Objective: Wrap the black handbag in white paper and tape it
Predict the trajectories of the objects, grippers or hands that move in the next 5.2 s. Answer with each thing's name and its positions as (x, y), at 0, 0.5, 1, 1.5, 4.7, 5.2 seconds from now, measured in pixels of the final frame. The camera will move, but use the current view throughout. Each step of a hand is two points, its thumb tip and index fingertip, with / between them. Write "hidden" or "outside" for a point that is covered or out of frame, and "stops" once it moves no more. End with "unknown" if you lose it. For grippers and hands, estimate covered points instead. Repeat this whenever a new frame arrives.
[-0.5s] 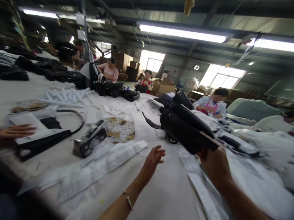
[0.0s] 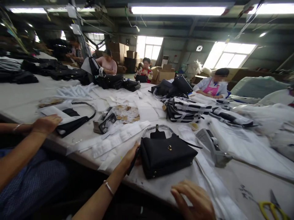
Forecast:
black handbag with gold clasp: (171, 128) (162, 153) (161, 156) (160, 157) (159, 151) (159, 151)
right hand: (174, 188)/(174, 190) (186, 167)/(185, 155) (169, 171)/(161, 154) (180, 170)/(165, 159) unknown

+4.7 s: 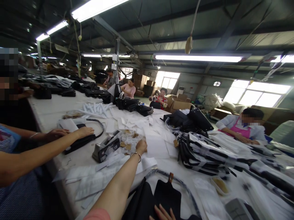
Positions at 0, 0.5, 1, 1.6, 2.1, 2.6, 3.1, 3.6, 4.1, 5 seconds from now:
black handbag with gold clasp: (158, 209) (158, 209) (158, 209) (158, 209) (158, 209) outside outside stops
large white paper sheet: (155, 144) (158, 144) (154, 141) (144, 146) (171, 168) (149, 192) (169, 218) outside outside outside
left hand: (147, 143)/(145, 142) (150, 142)/(147, 140) (149, 133)/(148, 131) (139, 134)/(141, 134) (162, 208)/(167, 204) outside outside outside outside outside

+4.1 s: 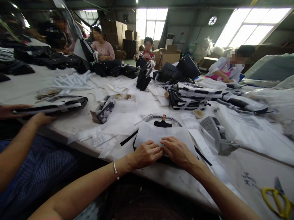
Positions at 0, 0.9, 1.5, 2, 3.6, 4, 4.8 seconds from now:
large white paper sheet: (163, 138) (163, 139) (160, 143) (160, 142) (149, 119) (149, 119) (161, 139)
left hand: (161, 155)/(164, 153) (163, 150)/(164, 150) (163, 153)/(162, 151) (150, 149)/(150, 139) (131, 93)/(129, 92) (139, 92)/(139, 89) (163, 148)/(169, 142)
right hand: (165, 147)/(160, 144) (167, 148)/(164, 150) (163, 144)/(157, 141) (157, 152)/(153, 141) unknown

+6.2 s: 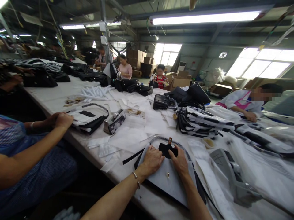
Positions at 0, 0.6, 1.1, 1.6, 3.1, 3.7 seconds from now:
left hand: (164, 157)/(161, 157) (155, 152)/(158, 152) (156, 152)/(158, 152) (169, 185)/(169, 183) (152, 188)/(155, 175) (142, 183)/(148, 172)
right hand: (171, 150)/(174, 145) (167, 163)/(167, 164) (168, 175)/(166, 165) (168, 175)/(168, 172) (164, 180)/(165, 171) (164, 180)/(162, 168)

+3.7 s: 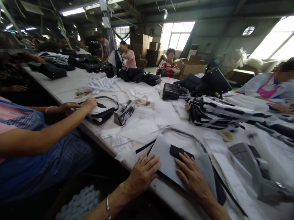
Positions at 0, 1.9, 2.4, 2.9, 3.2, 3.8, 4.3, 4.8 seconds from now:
folded white paper strip: hidden (144, 98) (176, 92) (189, 164) (190, 162) (178, 159) (179, 166) (180, 168)
left hand: (155, 172)/(161, 163) (150, 96)/(148, 97) (158, 87)/(155, 88) (165, 144)/(171, 136) (166, 149)/(171, 142) (167, 153)/(171, 147) (173, 160)/(178, 157) (181, 171)/(188, 166)

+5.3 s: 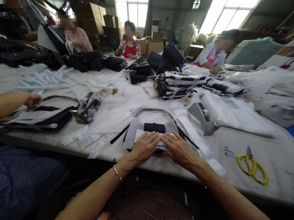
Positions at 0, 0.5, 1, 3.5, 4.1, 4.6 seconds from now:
left hand: (158, 148)/(161, 137) (154, 145)/(160, 137) (154, 146)/(158, 138) (41, 85)/(43, 86) (48, 91)/(52, 100) (35, 84)/(38, 93)

